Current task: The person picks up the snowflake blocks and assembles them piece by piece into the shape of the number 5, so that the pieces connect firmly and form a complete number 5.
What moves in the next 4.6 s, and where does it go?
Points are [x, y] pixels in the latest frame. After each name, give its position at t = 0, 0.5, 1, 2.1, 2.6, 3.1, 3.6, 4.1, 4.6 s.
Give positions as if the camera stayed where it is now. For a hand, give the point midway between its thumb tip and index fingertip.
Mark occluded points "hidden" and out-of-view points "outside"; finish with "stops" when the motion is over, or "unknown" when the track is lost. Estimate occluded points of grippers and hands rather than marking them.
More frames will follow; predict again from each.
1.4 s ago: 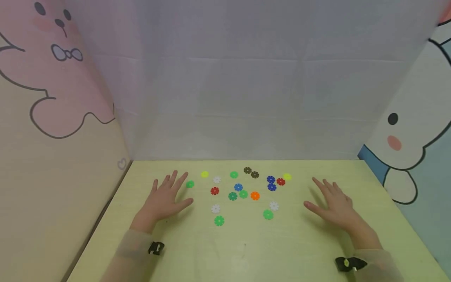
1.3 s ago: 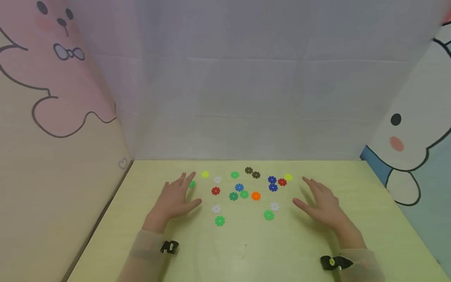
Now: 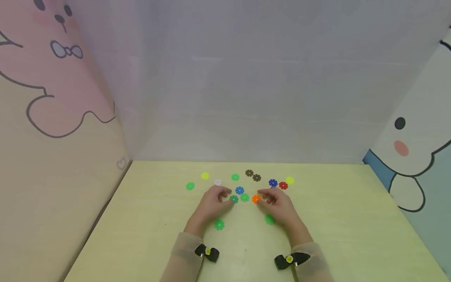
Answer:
teal-green snowflake block: [234, 200] [236, 202] [238, 198] [244, 196] [244, 195] [244, 196] [244, 197] [247, 198] [244, 194]
left hand: [230, 197] [234, 201] [233, 200] [240, 193] [240, 193] [242, 194] [244, 195] [245, 196] [242, 193]

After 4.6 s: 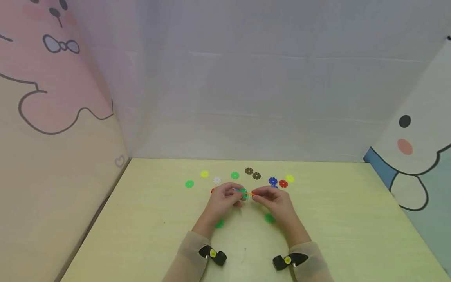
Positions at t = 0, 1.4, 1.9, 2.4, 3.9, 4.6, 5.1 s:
white snowflake block: hidden [276, 203] [259, 190] [254, 192] [253, 193] stops
right hand: [253, 195] [273, 203] [257, 190] [254, 192] [252, 194] stops

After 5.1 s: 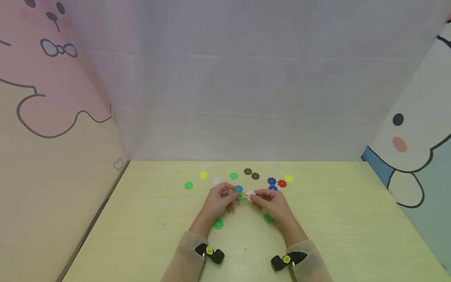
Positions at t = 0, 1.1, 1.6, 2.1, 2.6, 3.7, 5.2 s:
light green snowflake block: [268, 219] [268, 219] [268, 218] [268, 204] [263, 194] [257, 197] [258, 194]
right hand: [250, 196] [269, 215] [267, 217] [268, 203] [264, 196] [258, 200] [258, 196]

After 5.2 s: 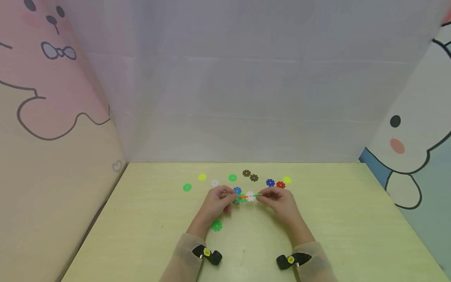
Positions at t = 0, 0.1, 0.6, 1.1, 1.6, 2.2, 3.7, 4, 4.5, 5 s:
orange snowflake block: [244, 197] [244, 198] [244, 199] [241, 194] [239, 192] [240, 192] [238, 188] [238, 190] stops
white snowflake block: [250, 196] [251, 196] [250, 195] [246, 190] [243, 188] [244, 188] [239, 181] [237, 184] stops
light green snowflake block: [256, 195] [257, 194] [256, 191] [252, 185] [248, 182] [248, 184] [240, 175] [236, 179] stops
red snowflake block: [280, 185] [280, 185] [280, 185] [280, 185] [281, 185] [279, 188] [251, 195] [249, 198] stops
right hand: [257, 197] [257, 196] [260, 193] [277, 190] [281, 187] [279, 189] [250, 198] [249, 201] stops

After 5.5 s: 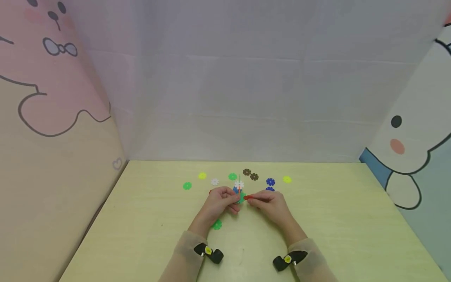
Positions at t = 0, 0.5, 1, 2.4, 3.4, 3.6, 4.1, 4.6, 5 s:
dark blue snowflake block: [270, 189] [270, 189] [270, 189] [269, 190] [265, 198] [266, 198] [265, 198] [260, 195] [258, 194]
right hand: [247, 200] [247, 201] [246, 201] [268, 191] [266, 198] [265, 198] [265, 200] [260, 196] [258, 195]

